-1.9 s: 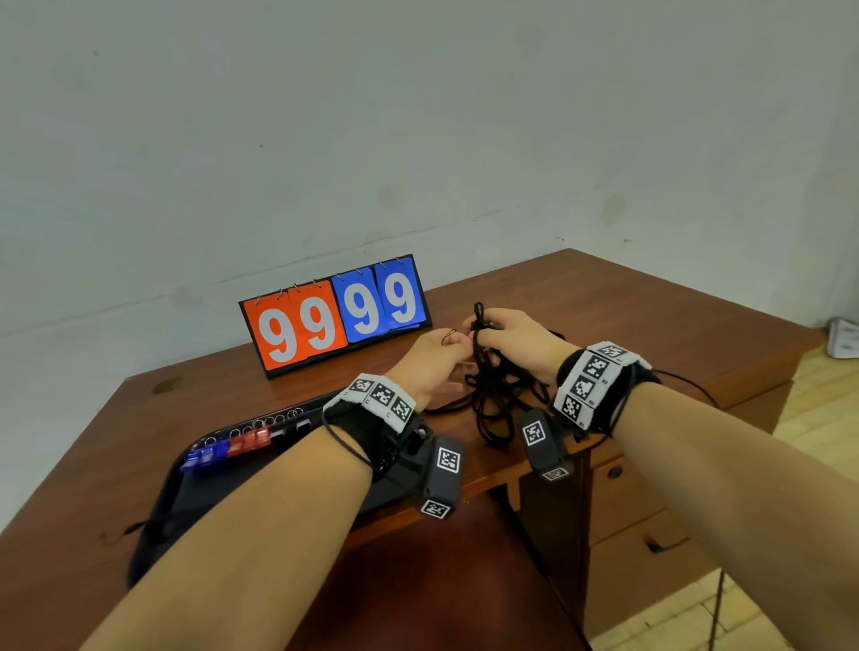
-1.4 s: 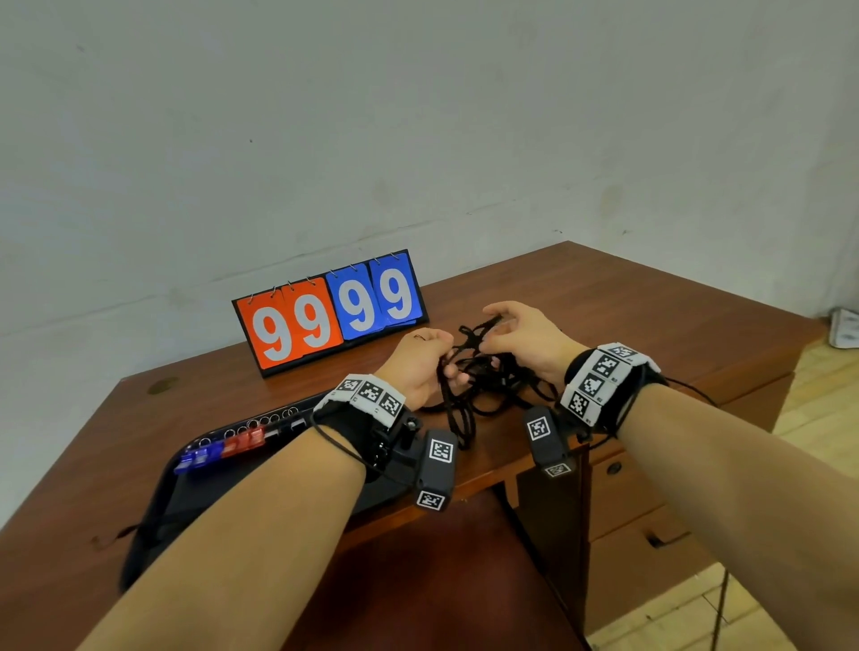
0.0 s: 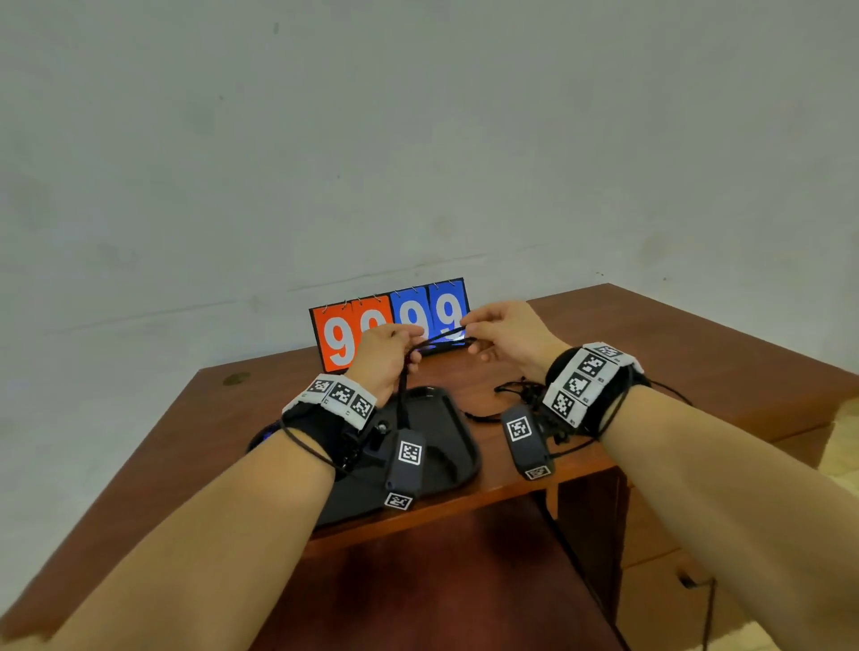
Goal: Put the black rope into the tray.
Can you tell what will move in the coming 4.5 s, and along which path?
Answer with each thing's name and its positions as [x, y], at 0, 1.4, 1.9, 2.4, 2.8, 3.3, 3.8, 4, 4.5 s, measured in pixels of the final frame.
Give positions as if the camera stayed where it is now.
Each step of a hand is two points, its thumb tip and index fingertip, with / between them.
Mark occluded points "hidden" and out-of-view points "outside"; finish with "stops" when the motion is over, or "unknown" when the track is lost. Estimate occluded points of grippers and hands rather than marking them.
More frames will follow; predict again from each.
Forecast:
black rope: [407, 365] [321, 468] [323, 478] [326, 471] [333, 473] [335, 475] [371, 463] stops
left hand: [403, 333]/[423, 332] [213, 465]/[223, 475] [230, 488]/[231, 489] [233, 487]/[231, 488] [237, 487]/[234, 487] [250, 472]/[235, 479] [297, 431]/[295, 428] [367, 414]/[369, 411] [510, 398]/[515, 400]
right hand: [470, 330]/[464, 326] [465, 431]/[461, 430] [449, 464]/[452, 458] [456, 424]/[455, 423] [466, 427]/[466, 430] [474, 427]/[461, 421] [507, 409]/[497, 401] [548, 404]/[536, 393] [638, 401]/[613, 393]

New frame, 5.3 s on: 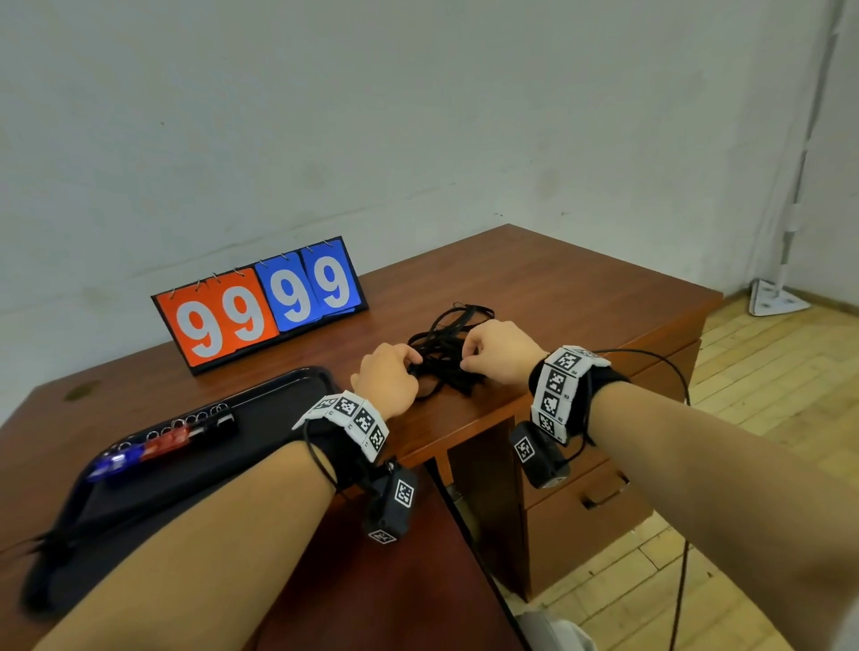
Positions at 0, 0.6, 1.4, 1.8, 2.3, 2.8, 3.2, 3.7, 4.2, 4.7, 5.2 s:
black rope: hidden [457, 354] [438, 333] [407, 332] [344, 305] [321, 293] [267, 313] [158, 382] [104, 461] [132, 507] [138, 515]
left hand: [407, 378]/[425, 359] [449, 374]/[456, 356] [441, 307]/[437, 277] [397, 302]/[397, 292] [301, 303]/[303, 299] [224, 311]/[228, 306] [152, 331]/[157, 324] [34, 412]/[41, 403] outside [5, 540]/[15, 535] [23, 551]/[33, 546]
right hand: [464, 360]/[467, 365] [472, 333]/[470, 344] [433, 290]/[428, 296] [397, 300]/[392, 289] [391, 302]/[382, 304] [432, 277]/[419, 279] [423, 288]/[411, 291] [374, 317]/[363, 320] [330, 365]/[324, 370] [331, 399]/[327, 404] [331, 405]/[327, 410]

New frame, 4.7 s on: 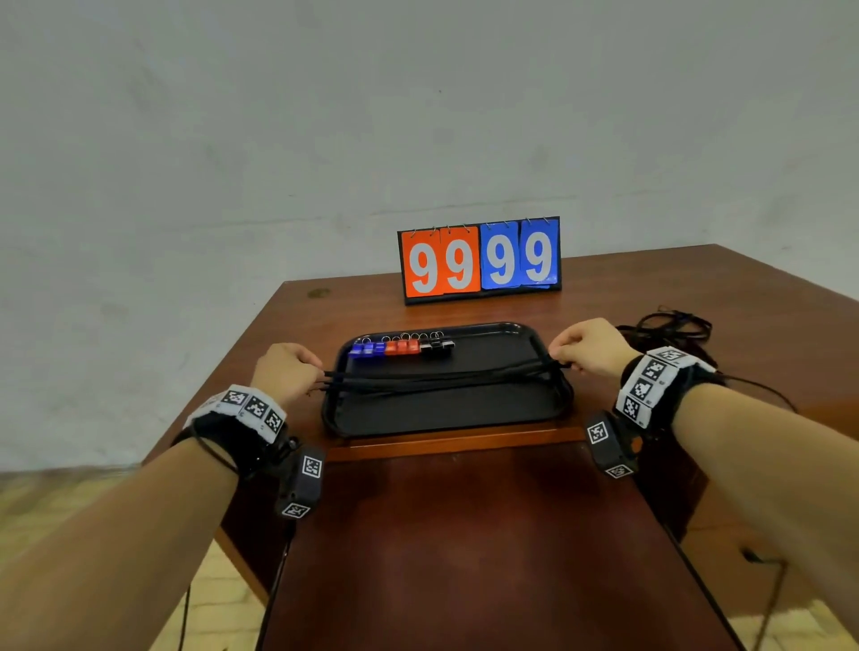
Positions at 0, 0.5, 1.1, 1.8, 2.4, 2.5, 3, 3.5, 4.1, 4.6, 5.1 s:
black rope: [440, 375] [442, 382] [444, 384] [480, 380] [480, 380] [480, 380] [480, 380] [480, 380] hidden hidden hidden
black rope: hidden hidden hidden hidden hidden hidden [657, 364] [671, 332] [646, 272] [623, 261] [605, 271]
tangled bundle of black ropes: [667, 334] [667, 334] [667, 334] [667, 334] [667, 334] [667, 334] [667, 334] [667, 334] [667, 334] [681, 357] [674, 346]
left hand: [315, 374]/[322, 372] [323, 385]/[331, 384] [331, 386]/[329, 380] [476, 334]/[480, 339] [619, 355]/[631, 360] [626, 363]/[637, 365] [634, 369]/[638, 371] [654, 315]/[665, 316] [612, 262]/[623, 255] [530, 251]/[537, 246] [512, 252]/[517, 247]
right hand: [555, 352]/[552, 356] [553, 358]/[550, 360] [557, 370]/[557, 358] [669, 338]/[663, 326] [729, 366]/[719, 359] [705, 371]/[697, 364] [679, 371]/[669, 368] [691, 325]/[671, 294] [677, 280]/[659, 273] [709, 271]/[691, 269] [696, 280]/[685, 275]

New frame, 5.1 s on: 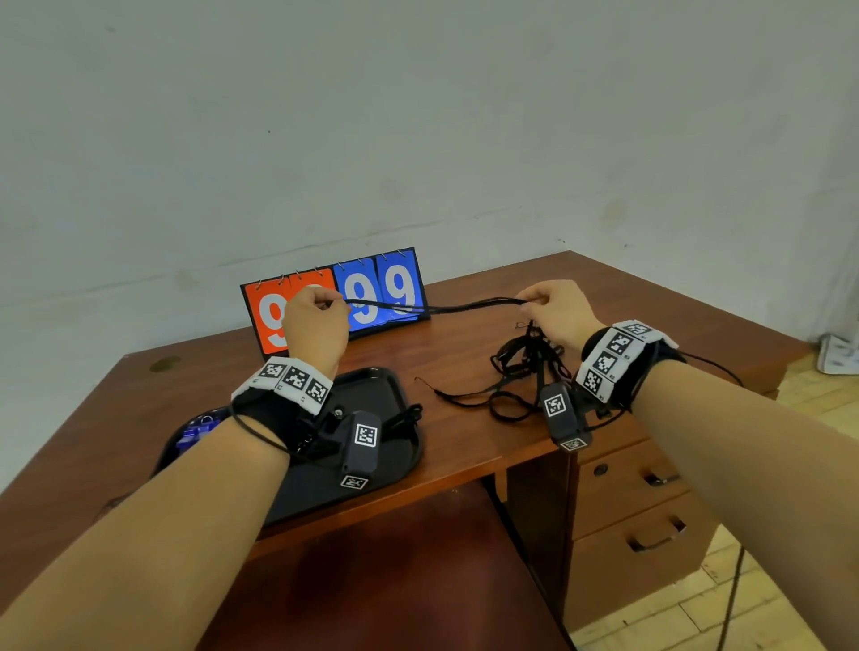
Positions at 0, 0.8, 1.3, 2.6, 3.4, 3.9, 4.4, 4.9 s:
black rope: [436, 309] [454, 335] [456, 345] [435, 344] [436, 358] [422, 358] [430, 357] [419, 362]
tangled bundle of black ropes: [521, 369] [478, 362] [481, 360] [501, 352] [480, 364] [535, 357] [537, 382] [519, 383]
left hand: [337, 304]/[342, 297] [456, 306]/[457, 313] [461, 311]/[454, 318] [416, 332]/[414, 337] [429, 321]/[425, 334] [404, 337]/[406, 339] [415, 328]/[412, 338] [409, 326]/[406, 338]
right hand: [522, 304]/[514, 301] [450, 307]/[444, 305] [451, 318]/[445, 315] [535, 298]/[533, 294] [472, 333]/[467, 346] [550, 316]/[541, 318] [541, 342]/[544, 313] [494, 336]/[489, 347]

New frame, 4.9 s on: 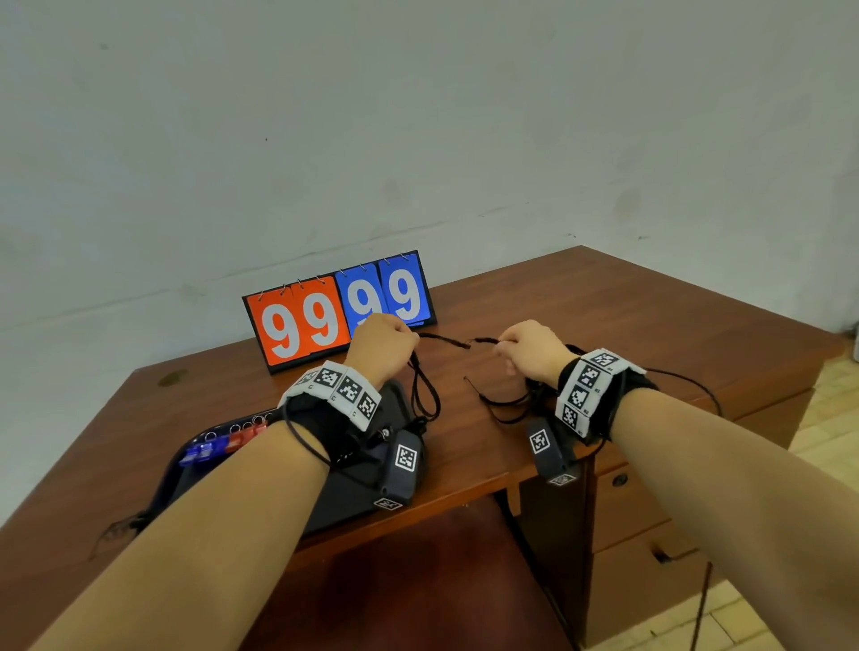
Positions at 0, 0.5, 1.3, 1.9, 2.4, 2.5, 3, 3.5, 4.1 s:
black rope: [421, 373] [409, 378] [247, 393] [156, 501] [166, 556] [168, 558] [182, 550] [185, 555] [274, 500]
tangled bundle of black ropes: [526, 395] [508, 419] stops
left hand: [410, 335]/[407, 348] [406, 331]/[403, 345] [222, 381]/[225, 378] [110, 475]/[111, 479] [122, 512]/[125, 517] [127, 516]/[128, 523] [139, 525]/[136, 533] [145, 505]/[138, 509] [367, 408]/[370, 410]
right hand: [501, 342]/[496, 354] [448, 343]/[444, 319] [415, 329]/[409, 329] [404, 392]/[402, 396] [399, 434]/[398, 434] [399, 436]/[399, 437] [402, 441]/[406, 436] [407, 423]/[414, 422] [512, 371]/[504, 366]

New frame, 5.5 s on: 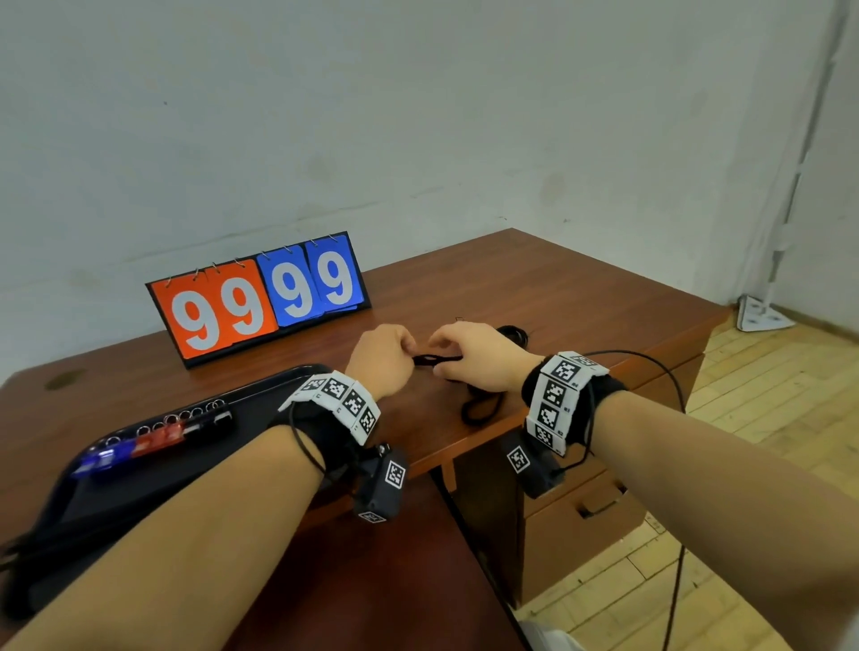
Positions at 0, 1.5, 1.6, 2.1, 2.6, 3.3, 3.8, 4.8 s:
black rope: [436, 360] [278, 318] [273, 322] [229, 342] [160, 394] [187, 489] [190, 489] [238, 474]
left hand: [402, 355]/[418, 355] [168, 338]/[173, 320] [153, 348]/[158, 328] [57, 379]/[64, 362] outside outside/[18, 530] outside/[23, 550] [255, 409]/[270, 404]
right hand: [433, 369]/[429, 342] [389, 298]/[383, 306] [393, 298]/[385, 305] [390, 303]/[384, 307] [349, 332]/[345, 337] [332, 400]/[326, 401] [336, 404]/[335, 412] [456, 356]/[446, 349]

